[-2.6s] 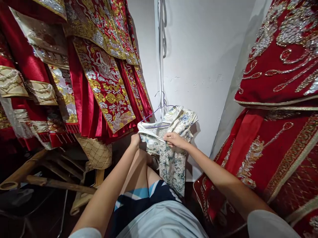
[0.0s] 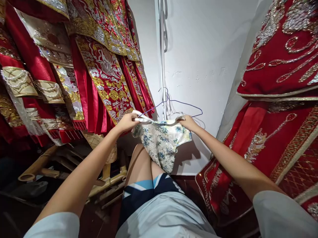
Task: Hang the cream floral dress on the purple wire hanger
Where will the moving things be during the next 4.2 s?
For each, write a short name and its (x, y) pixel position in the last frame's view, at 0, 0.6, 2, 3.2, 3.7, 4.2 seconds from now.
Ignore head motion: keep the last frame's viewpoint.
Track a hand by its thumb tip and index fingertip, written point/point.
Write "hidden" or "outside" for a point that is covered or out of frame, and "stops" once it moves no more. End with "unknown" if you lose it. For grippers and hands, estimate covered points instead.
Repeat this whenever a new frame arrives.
cream floral dress: (163, 142) (161, 142) (172, 140) (144, 139) (159, 144) (164, 145)
purple wire hanger: (168, 110) (168, 110) (165, 104) hidden hidden (165, 111)
left hand: (140, 122)/(138, 124) (150, 107)/(151, 109) (142, 115)/(142, 118) unknown
right hand: (179, 122)/(178, 123) (175, 126)/(168, 125) (194, 107)/(187, 114) (140, 202)/(128, 124) (155, 167)/(143, 154) (168, 139)/(175, 142)

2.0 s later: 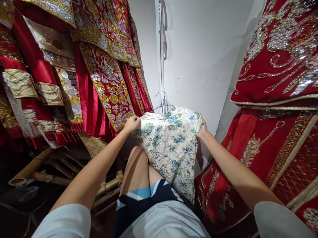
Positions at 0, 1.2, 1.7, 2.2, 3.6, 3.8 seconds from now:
cream floral dress: (170, 144) (144, 143) (157, 148) (162, 149) (163, 145) (165, 142)
purple wire hanger: (164, 108) hidden hidden (164, 116) (160, 117) (160, 117)
right hand: (191, 112)/(185, 119) (138, 205)/(129, 129) (153, 171)/(141, 158) (166, 143)/(173, 146) (166, 154)/(166, 157) (164, 153)/(166, 158)

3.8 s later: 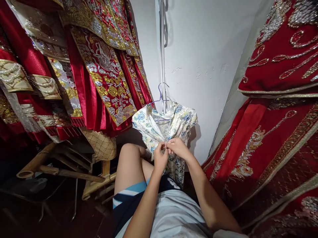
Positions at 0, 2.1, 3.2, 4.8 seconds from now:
cream floral dress: (166, 134) (178, 146) (165, 147) (171, 139)
left hand: (168, 148)/(168, 145) (164, 123)/(165, 127) (154, 143)/(148, 145) (144, 110)/(150, 109)
right hand: (165, 146)/(167, 150) (173, 141)/(175, 145) (176, 116)/(174, 109) (190, 112)/(193, 103)

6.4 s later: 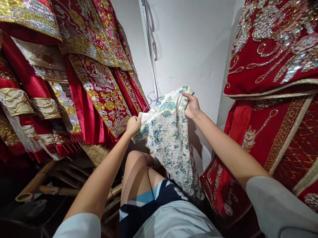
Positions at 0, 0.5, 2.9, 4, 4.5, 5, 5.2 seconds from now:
cream floral dress: (170, 139) (165, 129) (158, 142) (168, 144) (168, 146) (165, 146) (164, 150)
purple wire hanger: (155, 102) hidden (146, 114) (156, 122) stops
right hand: (182, 92)/(181, 95) (168, 88)/(164, 90) (176, 112)/(179, 107) (168, 150)/(170, 151) (175, 144)/(176, 147) (174, 148)/(177, 152) (172, 152)/(174, 156)

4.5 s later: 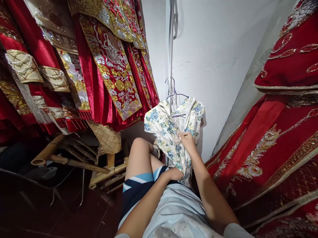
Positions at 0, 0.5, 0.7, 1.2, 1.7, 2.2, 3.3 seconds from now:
cream floral dress: (173, 136) (170, 135) (169, 138) (173, 129) (173, 132) (173, 133) (173, 136)
right hand: (181, 134)/(181, 137) (179, 138)/(182, 142) (177, 141)/(179, 145) (172, 131)/(172, 135) (173, 142)/(175, 149) (171, 145)/(172, 147) (172, 118)/(176, 121)

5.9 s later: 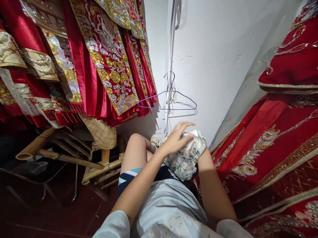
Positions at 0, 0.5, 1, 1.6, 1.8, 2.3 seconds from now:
cream floral dress: (185, 157) (179, 145) (174, 136) (160, 132) stops
purple wire hanger: (168, 101) (168, 101) (168, 101) (168, 101) (168, 101) (177, 100)

